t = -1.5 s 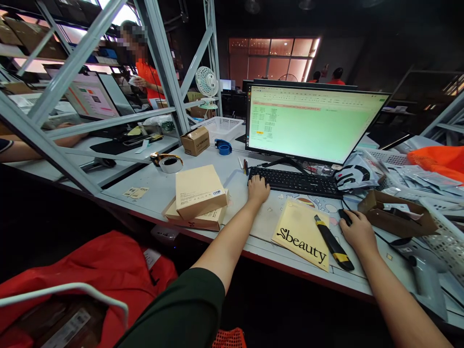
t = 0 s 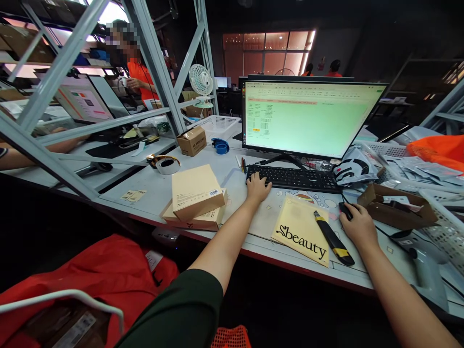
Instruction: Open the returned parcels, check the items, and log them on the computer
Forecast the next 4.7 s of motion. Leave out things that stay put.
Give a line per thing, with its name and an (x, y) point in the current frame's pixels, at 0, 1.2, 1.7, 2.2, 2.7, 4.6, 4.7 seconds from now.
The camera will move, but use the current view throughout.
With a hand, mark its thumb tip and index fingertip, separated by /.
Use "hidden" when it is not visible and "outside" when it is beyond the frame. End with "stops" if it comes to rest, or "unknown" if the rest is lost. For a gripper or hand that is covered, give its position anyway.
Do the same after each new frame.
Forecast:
yellow 'beauty' zip pouch: (301, 229) (301, 229) (301, 229) (301, 229) (301, 229) (300, 225) (314, 223)
black computer mouse: (346, 211) (346, 212) (345, 211) (347, 211) (345, 212) (359, 216) (359, 216)
right hand: (342, 212)/(344, 204) (343, 214)/(345, 205) (342, 213)/(346, 204) (343, 214)/(348, 206) (343, 213)/(345, 204) (328, 256)/(313, 247) (334, 258)/(320, 249)

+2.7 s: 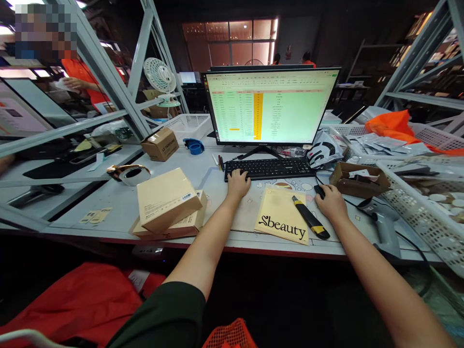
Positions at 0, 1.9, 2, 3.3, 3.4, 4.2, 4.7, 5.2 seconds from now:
yellow 'beauty' zip pouch: (282, 214) (274, 213) (285, 209) (268, 219) (271, 219) (281, 232) (283, 233) (277, 243)
right hand: (318, 194)/(319, 185) (301, 238)/(290, 231) (307, 238)/(297, 232) (280, 249)/(284, 223) (293, 243)/(302, 218) (301, 260)/(296, 252) (305, 260)/(299, 251) (303, 268)/(295, 262)

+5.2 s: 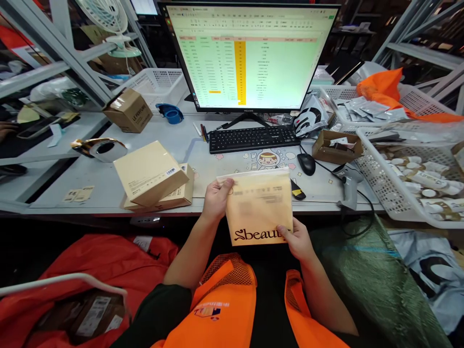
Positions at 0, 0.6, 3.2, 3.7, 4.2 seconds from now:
yellow 'beauty' zip pouch: (259, 207) (325, 218) hidden hidden hidden
flat tan product box: (149, 173) (149, 173) (139, 178) (134, 173) (214, 165)
left hand: (233, 177)/(237, 181) (244, 158)/(245, 161) (132, 181)/(122, 174) (155, 196)/(112, 179) (214, 188)/(181, 165)
right hand: (277, 224)/(273, 220) (335, 239)/(334, 235) unknown

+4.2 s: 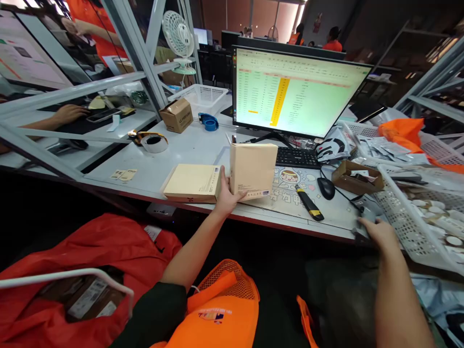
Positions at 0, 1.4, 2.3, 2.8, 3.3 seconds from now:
grey handheld barcode scanner: (367, 218) (375, 223) (375, 223) (375, 220) (306, 225)
left hand: (247, 190)/(219, 166) (251, 197)/(237, 181) (252, 197)/(237, 181) (249, 190)/(238, 183) (253, 194)/(239, 184)
right hand: (358, 218)/(376, 223) (318, 187)/(321, 179) (320, 186)/(324, 177) (364, 222)/(375, 227) (301, 237)/(301, 229)

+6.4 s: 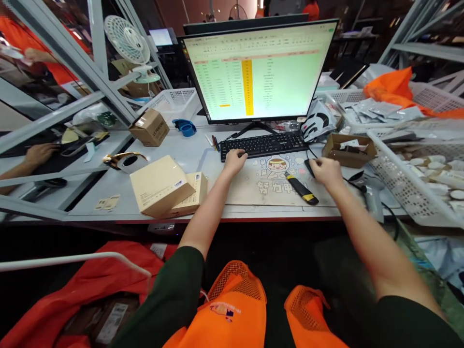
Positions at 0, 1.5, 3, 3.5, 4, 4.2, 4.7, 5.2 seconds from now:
left hand: (244, 155)/(244, 152) (242, 158)/(235, 150) (240, 157)/(234, 150) (240, 157)/(234, 150) (237, 155)/(229, 149) stops

